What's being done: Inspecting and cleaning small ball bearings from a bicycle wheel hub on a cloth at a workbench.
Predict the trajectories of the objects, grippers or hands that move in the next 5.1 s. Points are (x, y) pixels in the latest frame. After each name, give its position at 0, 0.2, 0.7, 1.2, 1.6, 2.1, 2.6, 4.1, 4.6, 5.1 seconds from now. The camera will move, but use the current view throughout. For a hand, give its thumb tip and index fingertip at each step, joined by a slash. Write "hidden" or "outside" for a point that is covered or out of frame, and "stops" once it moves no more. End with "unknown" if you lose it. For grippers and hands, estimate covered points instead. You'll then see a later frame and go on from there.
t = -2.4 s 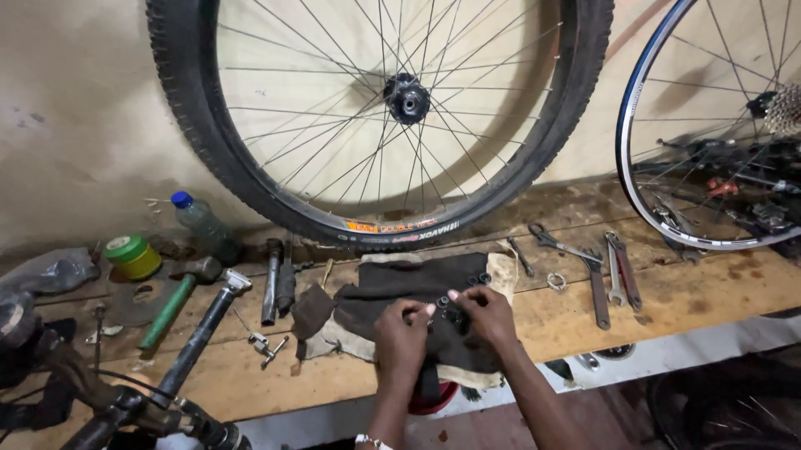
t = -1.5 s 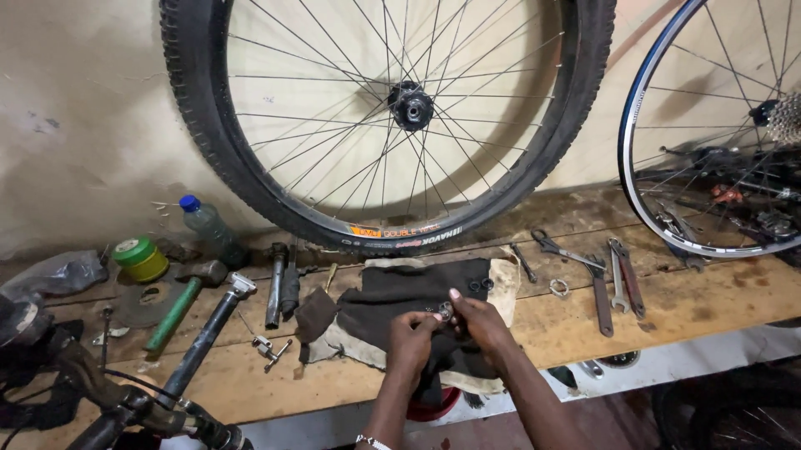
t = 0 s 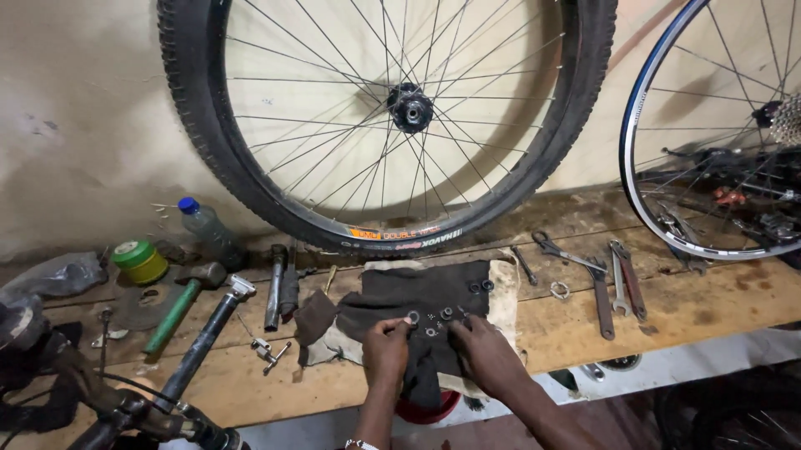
black wiping rag: (422, 379) (420, 377) (425, 370) (422, 376) (430, 370) (427, 370) (429, 351) (442, 334) (438, 333) (438, 322)
small metal bearing ring: (413, 318) (412, 314) (420, 302) (415, 310) (436, 299) (446, 310) (448, 281) hidden hidden hidden
left hand: (406, 319)/(408, 326) (406, 316)/(407, 323) (413, 307)/(412, 309) (409, 314)/(413, 324) (428, 304)/(430, 306) (446, 310)/(434, 304) (427, 293)/(424, 280) (431, 273)/(416, 269) (433, 271)/(423, 252) (439, 272)/(428, 264)
right hand: (463, 347)/(451, 328) (451, 331)/(456, 328) (458, 313)/(455, 311) (479, 316)/(475, 312) (446, 305)/(445, 303) (452, 291)/(452, 292) (457, 281)/(453, 276) (451, 276)/(456, 275) (440, 285)/(440, 276) (446, 277)/(444, 267)

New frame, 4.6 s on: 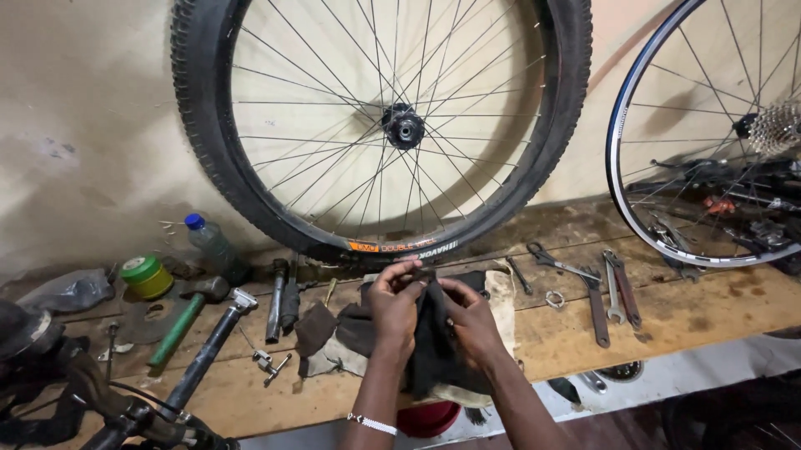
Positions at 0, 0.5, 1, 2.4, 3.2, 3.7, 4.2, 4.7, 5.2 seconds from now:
black wiping rag: (432, 337) (433, 327) (429, 327) (421, 333) (421, 324) (410, 308) (422, 315) (427, 317) (429, 326)
left hand: (426, 277)/(417, 260) (432, 279)/(422, 272) (427, 276)/(420, 275) (420, 279)/(424, 283) (409, 276)/(408, 278) (399, 264)/(396, 261) (403, 261)/(402, 256) (414, 278)/(409, 278) (408, 268)/(404, 268)
right hand: (433, 291)/(433, 283) (439, 284)/(438, 275) (444, 276)/(440, 284) (428, 287)/(426, 289) (424, 274)/(429, 272) (408, 302)/(417, 290) (433, 265)/(426, 269) (443, 261)/(440, 264) (418, 310)/(412, 284)

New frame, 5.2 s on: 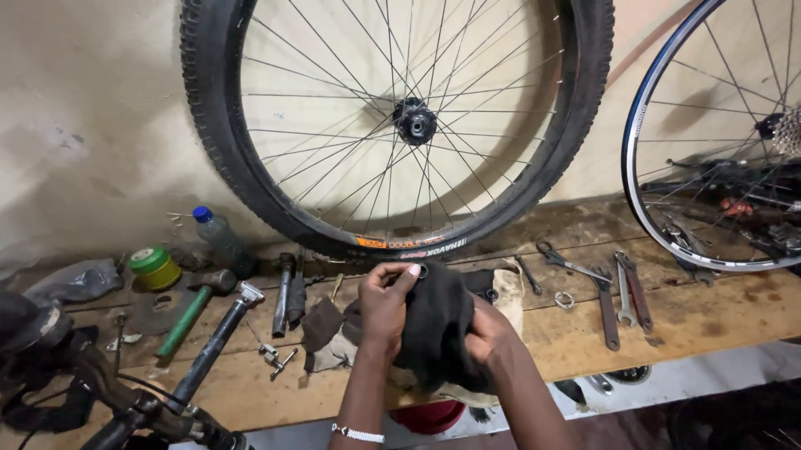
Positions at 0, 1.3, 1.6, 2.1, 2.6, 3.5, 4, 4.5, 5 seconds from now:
black wiping rag: (438, 325) (431, 310) (432, 301) (435, 297) (434, 294) (433, 293) (416, 293) (465, 274) (443, 294)
small metal bearing ring: (422, 270) hidden hidden hidden hidden hidden (379, 239) (403, 243) (436, 241)
left hand: (418, 266)/(414, 265) (428, 260)/(430, 264) (424, 264)/(424, 259) (419, 271)/(426, 264) (427, 270)/(426, 258) (405, 253)/(407, 246) (377, 240)/(375, 233) (398, 244)/(396, 236) (431, 248)/(426, 238)
right hand: (427, 308)/(421, 282) (433, 271)/(432, 273) (438, 271)/(435, 271) (437, 264)/(442, 278) (433, 261)/(431, 266) (449, 259)/(445, 268) (439, 289)/(448, 279) (466, 236)/(472, 236) (440, 250)/(445, 237)

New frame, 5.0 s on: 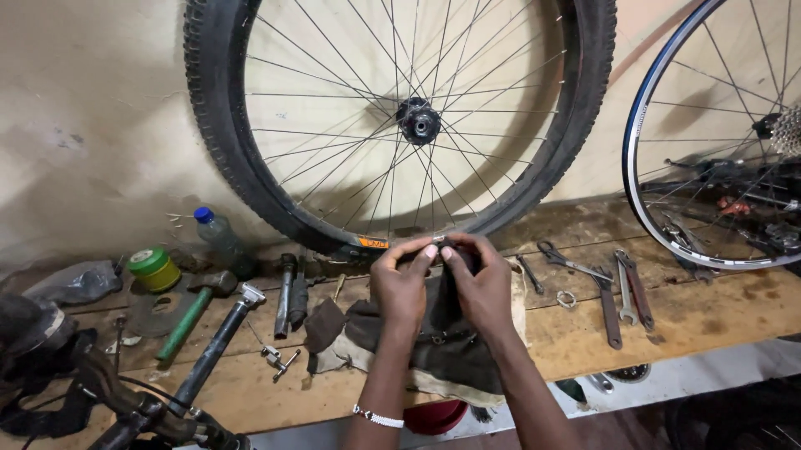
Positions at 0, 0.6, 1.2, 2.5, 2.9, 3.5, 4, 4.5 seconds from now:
left hand: (434, 248)/(429, 239) (438, 247)/(433, 239) (439, 245)/(432, 238) (433, 252)/(436, 244) (435, 252)/(440, 246) (444, 259)/(441, 247) (444, 256)/(452, 245) (444, 259)/(443, 249)
right hand: (443, 250)/(448, 237) (452, 250)/(458, 243) (447, 249)/(452, 241) (449, 250)/(444, 241) (448, 255)/(451, 250) (455, 253)/(461, 250) stops

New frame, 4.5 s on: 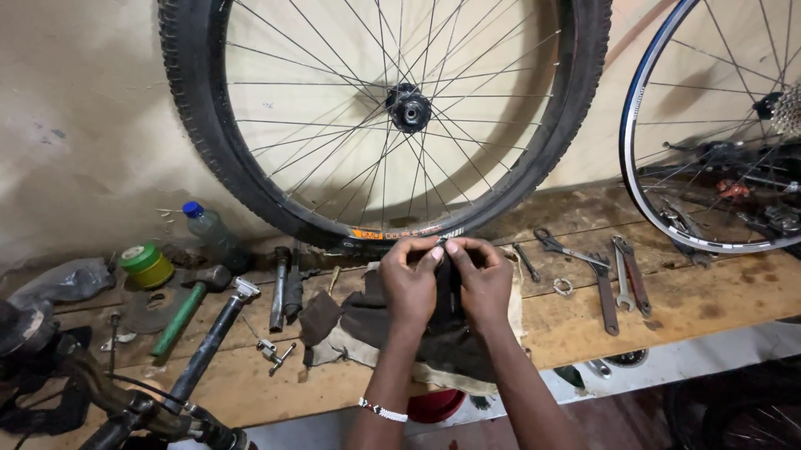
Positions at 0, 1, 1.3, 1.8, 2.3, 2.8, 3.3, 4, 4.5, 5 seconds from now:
black wiping rag: (447, 288) (446, 292) (442, 291) (438, 286) (434, 287) (436, 293) (439, 293) (441, 296) (431, 316) (425, 317)
small metal bearing ring: (443, 243) (441, 244) (436, 244) (435, 245) (432, 240) (433, 250) (436, 251) (439, 260) (427, 276) (421, 281)
left hand: (437, 250)/(436, 240) (439, 251)/(436, 236) (435, 249)/(431, 234) (428, 252)/(428, 235) (432, 251)/(426, 237) (424, 253)/(429, 243) (429, 256)/(425, 247) (433, 268)/(429, 249) (424, 283)/(425, 273) (412, 284)/(408, 269)
right hand: (450, 241)/(455, 240) (446, 244)/(451, 244) (442, 246)/(443, 242) (441, 249)/(444, 247) (442, 241)/(443, 240) (440, 250)/(441, 248) (442, 253)/(445, 251) (444, 264)/(447, 260) (430, 275)/(432, 270) (432, 278)/(431, 271)

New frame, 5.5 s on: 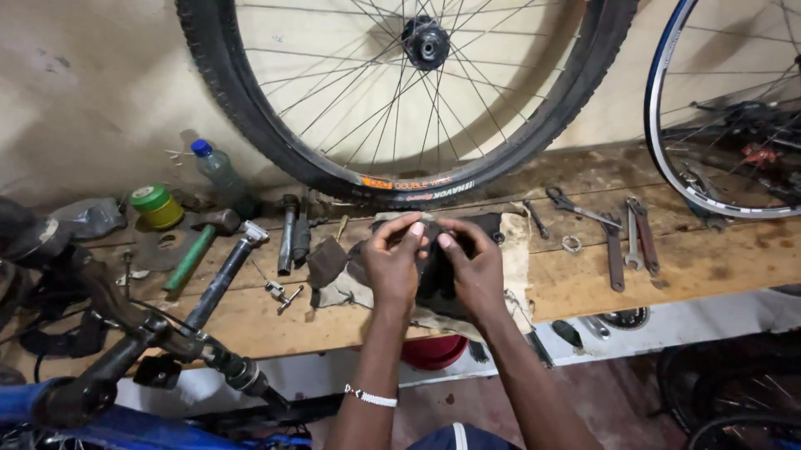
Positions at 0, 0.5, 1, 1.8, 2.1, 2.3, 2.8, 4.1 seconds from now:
left hand: (420, 227)/(416, 216) (424, 223)/(423, 223) (409, 215)/(408, 216) (434, 222)/(436, 215) (426, 226)/(412, 225) (429, 225)/(422, 228) (435, 237)/(433, 217) (430, 219)/(422, 211)
right hand: (440, 235)/(442, 220) (439, 225)/(452, 221) (433, 230)/(445, 224) (438, 218)/(440, 205) (434, 218)/(433, 218) (438, 217)/(432, 230) (445, 212)/(453, 221) (438, 216)/(442, 211)

